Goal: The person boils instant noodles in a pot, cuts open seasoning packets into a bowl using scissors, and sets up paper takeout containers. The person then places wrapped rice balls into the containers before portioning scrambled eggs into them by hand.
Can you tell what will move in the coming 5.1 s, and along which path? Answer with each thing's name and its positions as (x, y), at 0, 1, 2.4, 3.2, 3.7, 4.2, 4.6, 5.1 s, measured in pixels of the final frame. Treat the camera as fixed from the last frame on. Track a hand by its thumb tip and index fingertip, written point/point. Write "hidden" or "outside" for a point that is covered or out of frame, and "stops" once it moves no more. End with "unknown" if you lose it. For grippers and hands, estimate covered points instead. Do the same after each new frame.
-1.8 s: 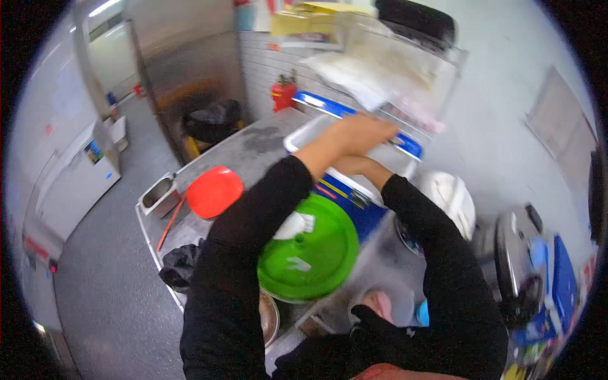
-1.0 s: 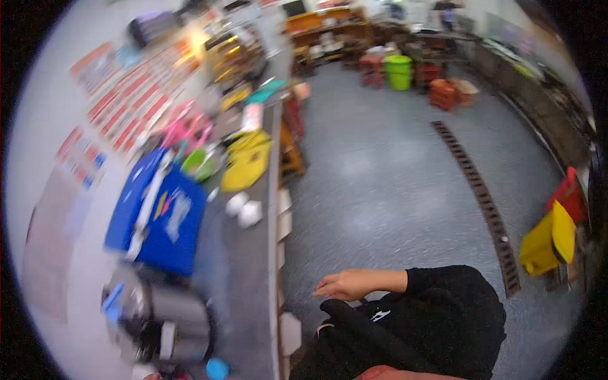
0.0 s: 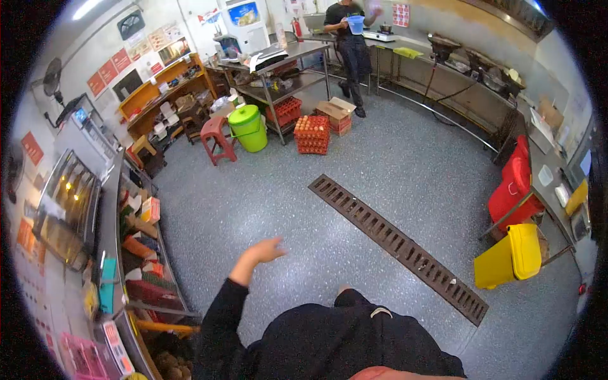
instant noodle packet: hidden hidden hidden hidden hidden (300, 40) (318, 33) (336, 30)
red-printed cardboard box: hidden hidden (300, 41) (292, 51) stops
left hand: (285, 254)/(279, 240) (318, 73)/(315, 74) (312, 51)/(310, 53) (295, 53)/(292, 55) (296, 55)/(294, 56) (298, 46)/(298, 47) (314, 33)/(315, 34) (333, 29)/(333, 30)
right hand: (424, 325)/(425, 327) (364, 94)/(365, 94) (308, 42)/(306, 42) (293, 50)/(291, 51) (293, 55)/(291, 56) (304, 40)/(302, 39) (322, 34)/(321, 32) (341, 32)/(339, 30)

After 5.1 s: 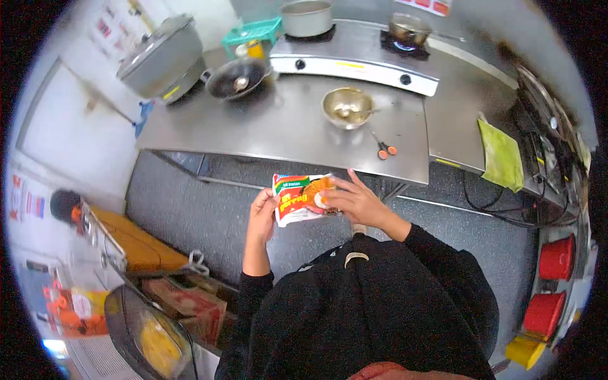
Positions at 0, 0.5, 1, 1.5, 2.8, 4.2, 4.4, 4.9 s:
instant noodle packet: (304, 198) (363, 136) (354, 122) (312, 103) (293, 116) (280, 105) (271, 102) (266, 104)
dry noodle block: hidden hidden hidden hidden hidden (283, 107) (277, 105) (271, 106)
left hand: (278, 196)/(281, 196) (365, 135)/(358, 126) (352, 119)/(345, 112) (308, 112)/(305, 109) (287, 120)/(286, 118) (262, 98)/(279, 105) (266, 93)/(285, 96) (255, 95)/(270, 96)
right hand: (340, 213)/(328, 208) (377, 144)/(371, 133) (360, 115)/(356, 117) (323, 97)/(315, 96) (303, 117)/(302, 114) (288, 101)/(282, 96) (281, 98)/(274, 97) (275, 95)/(272, 92)

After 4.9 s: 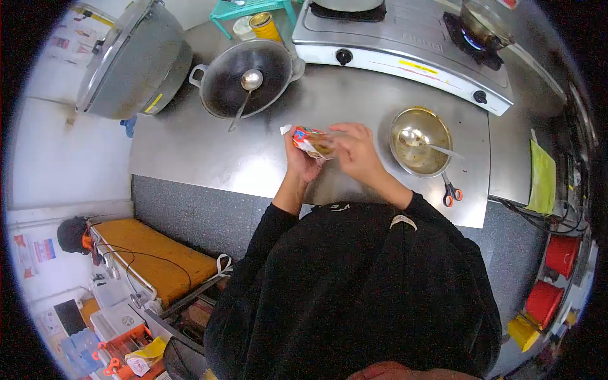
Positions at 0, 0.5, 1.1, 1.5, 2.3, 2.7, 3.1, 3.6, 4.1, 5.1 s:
instant noodle packet: (312, 142) (312, 143) (296, 146) (337, 125) (492, 94) (484, 43) outside (496, 0) (499, 5) (424, 3)
dry noodle block: (320, 146) (311, 147) (301, 148) (351, 129) (460, 96) (464, 48) (472, 40) (482, 31) (489, 24) (489, 24)
long-handled wire strainer: (493, 23) (493, 23) (493, 23) (493, 23) (493, 23) (493, 23) (497, 29) (512, 27) (514, 29) (505, 24)
left hand: (292, 127)/(317, 128) (295, 128)/(321, 127) (271, 132)/(301, 127) (324, 118)/(317, 107) (471, 84)/(469, 63) (471, 17)/(487, 28) outside (511, 4)/outside outside outside
right hand: (336, 146)/(330, 137) (326, 153)/(325, 146) (342, 141)/(338, 129) (342, 134)/(339, 121) (495, 98)/(490, 76) (527, 59)/(527, 46) (542, 68)/(546, 81) (563, 71)/(561, 67) (561, 69)/(560, 69) (547, 78)/(547, 73)

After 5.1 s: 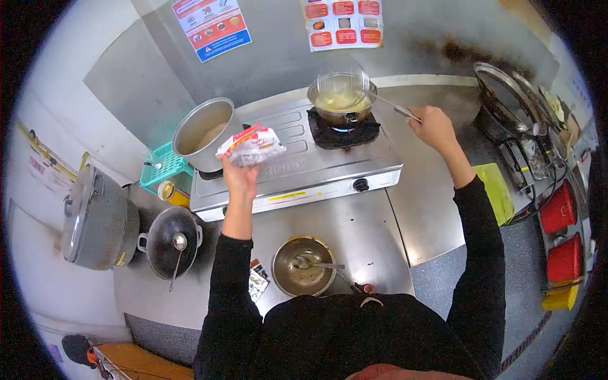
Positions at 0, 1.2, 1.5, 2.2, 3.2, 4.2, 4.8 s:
instant noodle packet: (251, 145) (242, 191) (241, 199) (232, 244) (231, 252) stops
silver foil seasoning sachet: (257, 284) (257, 284) (257, 284) (257, 284) (271, 302) (296, 296) (288, 275)
black and orange scissors: (359, 286) (359, 286) (359, 286) (357, 287) (329, 299) (340, 289) (316, 244)
long-handled wire strainer: (350, 89) (347, 95) (344, 98) (338, 105) stops
left hand: (219, 154)/(235, 139) (209, 201)/(228, 184) (209, 209)/(228, 194) (215, 255)/(218, 259) (267, 301)/(267, 290) (237, 295)/(238, 278) (225, 279)/(224, 260)
right hand: (409, 118)/(410, 111) (399, 130)/(399, 133) (398, 131)/(402, 136) (353, 286)/(358, 279) (300, 309)/(313, 294) (297, 312)/(310, 302) (287, 260)/(286, 253)

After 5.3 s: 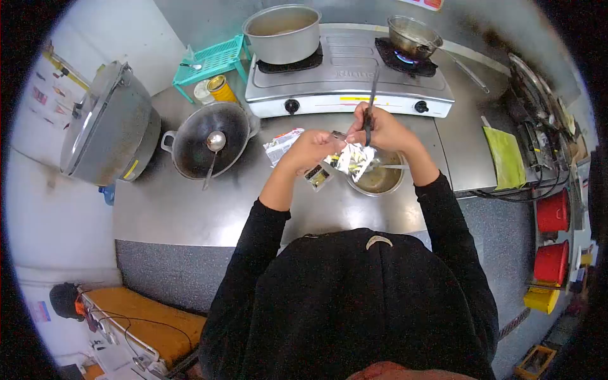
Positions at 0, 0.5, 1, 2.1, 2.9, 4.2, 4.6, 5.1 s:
silver foil seasoning sachet: (351, 160) (329, 159) (327, 178) (343, 203) (344, 210) (366, 164) (372, 169) (373, 168)
black and orange scissors: (370, 116) (355, 135) (363, 166) (358, 215) (357, 210) (374, 206) stops
left hand: (345, 148)/(343, 152) (342, 168)/(340, 155) (332, 179)/(335, 179) (348, 204)/(349, 207) (351, 208)/(351, 211) (368, 170)/(365, 148) (364, 171)/(368, 167) (366, 173)/(369, 169)
right hand: (349, 139)/(362, 123) (333, 157)/(343, 143) (342, 180)/(354, 171) (354, 230)/(358, 226) (353, 223)/(358, 221) (377, 170)/(374, 163) (380, 175)/(379, 159) (376, 175)/(377, 157)

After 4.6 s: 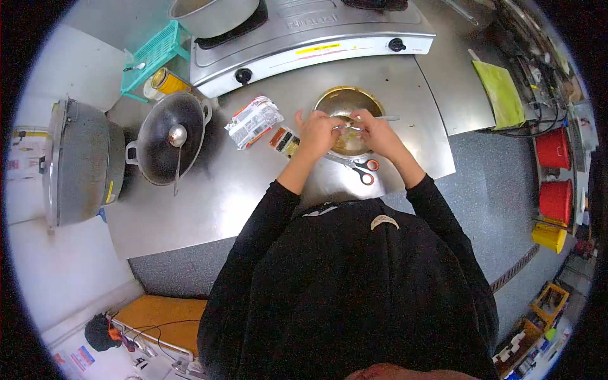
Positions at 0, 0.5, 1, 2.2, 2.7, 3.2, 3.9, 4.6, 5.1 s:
silver foil seasoning sachet: (349, 126) (349, 125) (341, 125) (297, 179) (296, 184) stops
clear sauce and oil sachet: (286, 142) (286, 142) (286, 142) (283, 152) (285, 153) (262, 155) (282, 169) (288, 173) (292, 174)
black and orange scissors: (359, 167) (359, 167) (359, 167) (359, 167) (362, 175) (350, 174) (330, 165) (335, 169) (337, 167)
left hand: (338, 132)/(343, 126) (342, 134)/(344, 128) (333, 129)/(339, 121) (280, 152)/(273, 138) (276, 155)/(275, 147) (269, 156)/(269, 146) (291, 173)/(293, 166) (297, 177)/(300, 168) (301, 180)/(302, 172)
right hand: (358, 134)/(354, 116) (354, 133)/(351, 113) (346, 133)/(345, 112) (311, 182)/(308, 172) (366, 180)/(368, 167) (356, 192)/(353, 173) (350, 197)/(339, 171) (359, 198)/(347, 180) (364, 206)/(350, 180)

